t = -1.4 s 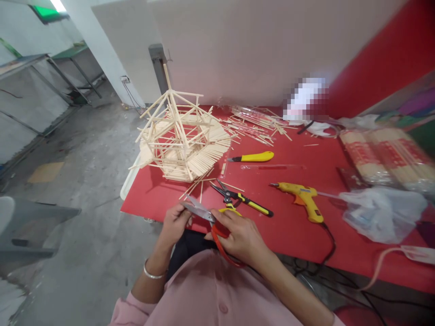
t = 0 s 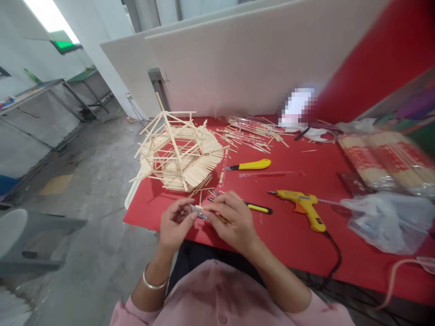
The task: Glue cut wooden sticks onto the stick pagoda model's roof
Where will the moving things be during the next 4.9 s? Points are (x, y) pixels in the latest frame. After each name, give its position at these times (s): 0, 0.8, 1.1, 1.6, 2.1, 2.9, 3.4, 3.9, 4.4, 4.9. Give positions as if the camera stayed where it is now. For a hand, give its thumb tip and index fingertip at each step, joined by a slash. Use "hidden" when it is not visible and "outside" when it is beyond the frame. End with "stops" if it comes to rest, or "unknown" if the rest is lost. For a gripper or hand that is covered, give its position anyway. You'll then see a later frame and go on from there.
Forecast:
scissors with red and yellow handles: (205, 216) (213, 219) stops
yellow hot glue gun: (302, 201) (300, 201) (298, 197) (273, 178) (234, 166) (243, 167) (255, 160) (233, 158) (234, 159) (267, 164)
short wooden stick piece: (194, 209) (193, 213) (186, 212) (184, 202) (185, 202) (186, 203) (189, 207) (203, 220) (208, 207) (212, 208)
left hand: (195, 211)/(194, 205) (191, 214)/(195, 209) (185, 213)/(186, 211) (183, 205)/(183, 200) (185, 202)/(185, 200) (185, 204)/(186, 202) (187, 209)/(189, 208) (202, 221)/(204, 219) (209, 209)/(209, 209) (215, 208)/(211, 207)
right hand: (205, 209)/(202, 208) (307, 211)/(312, 207) (304, 209)/(303, 207) (261, 196)/(273, 194) (228, 177)/(243, 171) (231, 180)/(248, 181) (242, 175)/(265, 179) (231, 175)/(241, 164) (237, 173)/(244, 159) (266, 173)/(266, 174)

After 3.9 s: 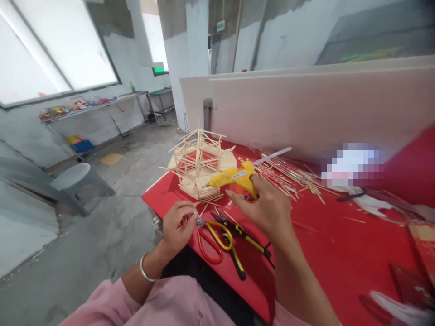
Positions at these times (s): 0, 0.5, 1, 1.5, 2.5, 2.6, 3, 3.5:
yellow hot glue gun: (238, 177) (240, 179) (272, 199) (257, 194) (265, 189) (257, 184) (259, 189) (242, 181)
short wooden stick piece: (195, 213) (205, 209) (207, 211) (200, 212) (197, 211) (197, 210) (196, 210) (193, 209)
left hand: (194, 213)/(196, 212) (204, 211)/(205, 212) (209, 211)/(207, 211) (201, 214)/(199, 213) (199, 211)/(197, 212) (199, 211)/(197, 211) (197, 210)/(195, 211) (194, 210)/(192, 208)
right hand: (230, 188)/(245, 186) (238, 191)/(251, 184) (267, 204)/(272, 210) (254, 201)/(259, 205) (260, 198)/(267, 205) (256, 193)/(264, 200) (257, 198)/(265, 200) (243, 190)/(246, 187)

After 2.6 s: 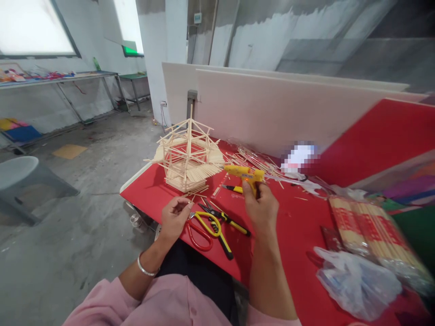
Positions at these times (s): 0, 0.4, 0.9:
yellow hot glue gun: (247, 174) (248, 179) (233, 172)
right hand: (245, 182)/(249, 188) (246, 187)/(250, 188) (234, 180)/(234, 177)

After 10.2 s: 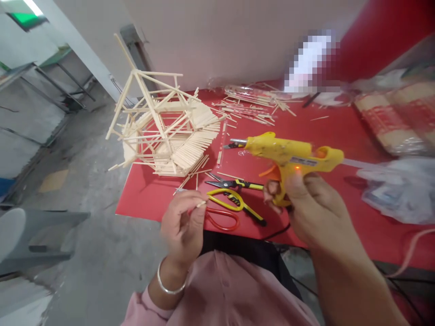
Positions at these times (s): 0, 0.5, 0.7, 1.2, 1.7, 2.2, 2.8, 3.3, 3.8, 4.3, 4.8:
yellow hot glue gun: (291, 156) (245, 152) (231, 148) (240, 151) (249, 160) (242, 155) (229, 157) (256, 160) (259, 131) (279, 143) (258, 154)
short wooden stick piece: (201, 204) (170, 191) (164, 188) (160, 184) (158, 185) (162, 192) (175, 199) (181, 198) (183, 198) (187, 193) (187, 196)
left hand: (199, 207)/(200, 205) (172, 190)/(171, 187) (165, 188)/(165, 186) (161, 186)/(159, 182) (160, 186)/(159, 182) (162, 193)/(161, 190) (174, 200)/(176, 196) (182, 199)/(183, 195) (182, 198)/(185, 196) (186, 195)/(187, 192) (187, 198)/(188, 195)
right hand: (285, 175)/(274, 186) (226, 170)/(245, 167) (216, 162)/(235, 155) (236, 161)/(249, 170) (247, 170)/(259, 178) (233, 165)/(246, 175) (222, 169)/(234, 180) (247, 178)/(257, 186) (249, 145)/(266, 158) (268, 156)/(278, 165) (251, 168)/(262, 176)

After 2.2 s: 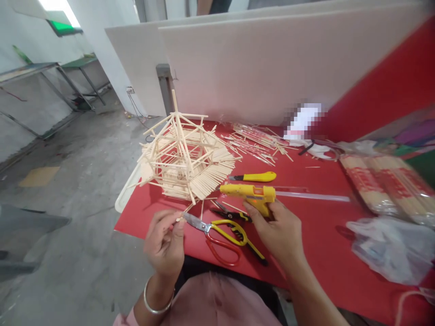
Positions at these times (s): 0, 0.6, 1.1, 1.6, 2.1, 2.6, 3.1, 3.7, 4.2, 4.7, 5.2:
yellow hot glue gun: (254, 194) (241, 194) (267, 202) (271, 178) (288, 192) (269, 197) (268, 176) (247, 167) (249, 169) (241, 173) (230, 180)
short wooden stick piece: (179, 219) (188, 226) (195, 227) (197, 228) (201, 223) (201, 227) (200, 228) (200, 228) (201, 224) stops
left hand: (179, 220)/(180, 218) (187, 227)/(189, 224) (195, 228)/(197, 225) (196, 228)/(199, 226) (200, 225)/(202, 223) (200, 228)/(203, 226) (199, 229)/(202, 228) (199, 229)/(203, 227) (201, 225)/(204, 223) stops
right hand: (245, 203)/(255, 213) (235, 205)/(242, 215) (259, 219)/(266, 226) (262, 188)/(275, 202) (278, 202)/(285, 210) (262, 209)/(270, 217) (260, 185)/(275, 199) (247, 177)/(252, 180) (249, 182)/(253, 184) (240, 184)/(245, 184) (231, 190)/(231, 191)

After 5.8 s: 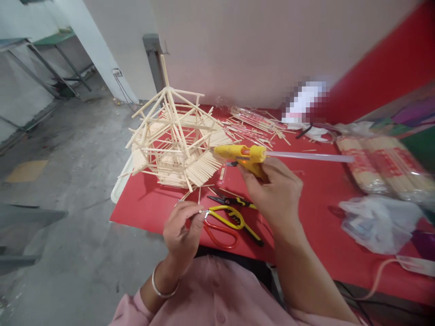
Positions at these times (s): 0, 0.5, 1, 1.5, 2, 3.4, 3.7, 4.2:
yellow hot glue gun: (245, 155) (279, 167) (259, 169) (251, 167) (251, 167) (250, 160) (270, 159) (262, 159)
left hand: (201, 212)/(203, 211) (202, 210)/(205, 209) (201, 214)/(204, 211) (200, 212)/(202, 211) (200, 211)/(202, 210) (210, 210)/(213, 209) (203, 210)/(205, 209) (203, 211)/(206, 210)
right hand: (244, 167)/(246, 169) (268, 179)/(284, 195) (253, 183)/(258, 188) (246, 179)/(249, 179) (245, 180)/(247, 180) (246, 172)/(252, 178) (258, 170)/(271, 184) (258, 171)/(268, 185)

